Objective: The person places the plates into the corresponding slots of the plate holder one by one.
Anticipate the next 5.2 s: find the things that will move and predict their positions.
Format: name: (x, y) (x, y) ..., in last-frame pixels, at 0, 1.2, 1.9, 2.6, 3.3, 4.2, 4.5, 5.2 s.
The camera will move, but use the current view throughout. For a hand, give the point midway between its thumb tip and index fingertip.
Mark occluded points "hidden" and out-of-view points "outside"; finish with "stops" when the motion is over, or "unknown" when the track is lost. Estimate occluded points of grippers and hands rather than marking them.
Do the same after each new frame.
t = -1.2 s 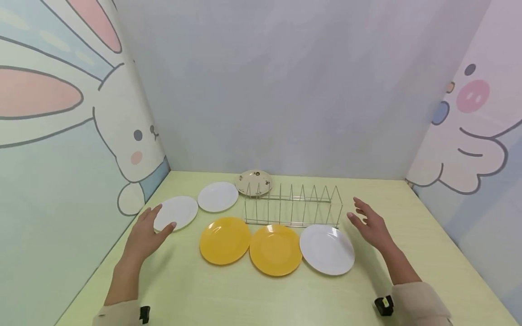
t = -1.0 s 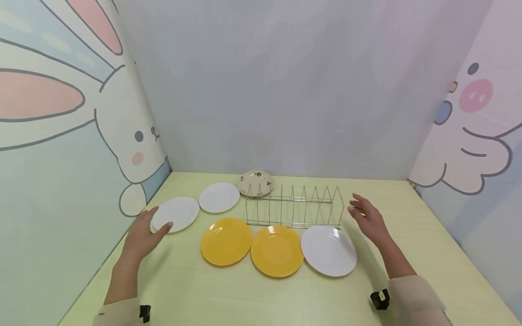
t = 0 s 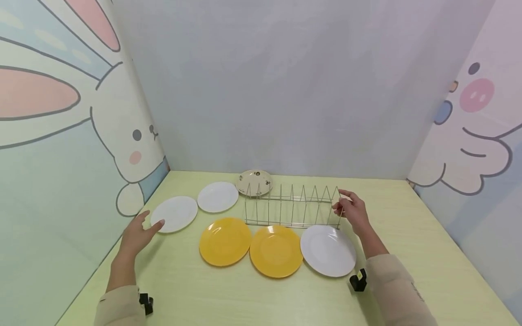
small white plate: (175, 214) (174, 213) (166, 218) (161, 212) (173, 205) (201, 198) (209, 197) (224, 190)
left hand: (151, 219) (151, 226) (139, 226) (133, 220) (146, 213) (177, 204) (185, 202) (205, 192)

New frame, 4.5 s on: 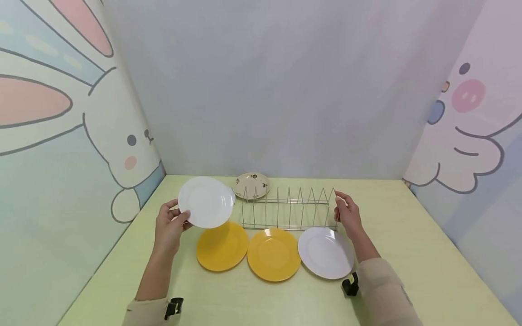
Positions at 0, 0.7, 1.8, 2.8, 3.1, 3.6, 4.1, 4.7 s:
small white plate: (206, 202) (221, 194) (239, 191) (248, 200) stops
left hand: (181, 207) (201, 197) (227, 194) (243, 206) (243, 209) (243, 216) (235, 219) (217, 228)

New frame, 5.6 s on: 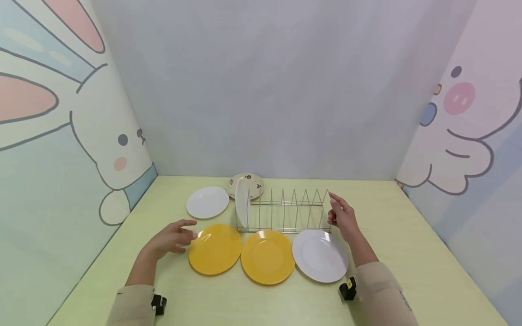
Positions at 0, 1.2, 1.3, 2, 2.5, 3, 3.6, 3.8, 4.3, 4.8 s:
yellow plate: (215, 249) (206, 245) (204, 243) (199, 233) (197, 220) (197, 203) (209, 188) (215, 186) (228, 184) (240, 187)
left hand: (194, 233) (184, 237) (181, 236) (173, 232) (172, 226) (173, 214) (191, 204) (198, 202) (214, 200) (228, 202)

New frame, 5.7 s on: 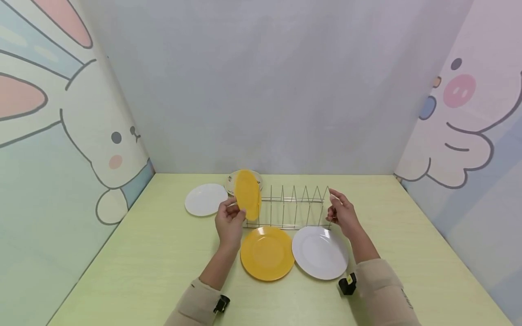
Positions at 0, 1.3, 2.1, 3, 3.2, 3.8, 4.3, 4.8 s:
yellow plate: (267, 254) (267, 254) (267, 254) (267, 254) (265, 253) (251, 251) (249, 244) (253, 224)
left hand: (240, 207) (250, 222) (243, 237) (244, 249) (242, 249) (230, 240) (226, 236) (229, 224)

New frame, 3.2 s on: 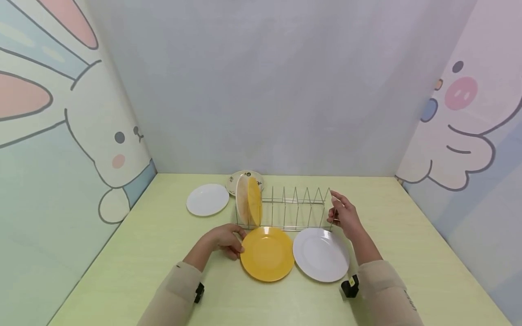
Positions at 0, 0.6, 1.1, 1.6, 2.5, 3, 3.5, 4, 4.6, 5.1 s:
yellow plate: (267, 254) (253, 251) (251, 244) (255, 224) (245, 189) (251, 184) (258, 188) (261, 194) (265, 203) (266, 201)
left hand: (244, 249) (232, 240) (228, 236) (231, 223) (229, 198) (240, 196) (249, 200) (255, 204) (260, 207) (264, 209)

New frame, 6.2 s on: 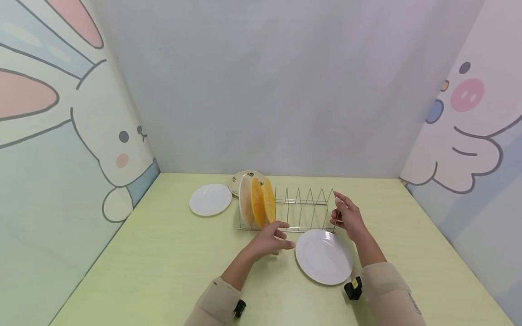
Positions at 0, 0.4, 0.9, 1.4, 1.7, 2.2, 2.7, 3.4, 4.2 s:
large white plate: (324, 257) (324, 257) (324, 257) (319, 259) (312, 258) (303, 251) (299, 239) (283, 218) (269, 193)
left hand: (293, 239) (300, 244) (301, 251) (296, 249) (293, 245) (285, 239) (277, 230) (261, 216) (250, 199)

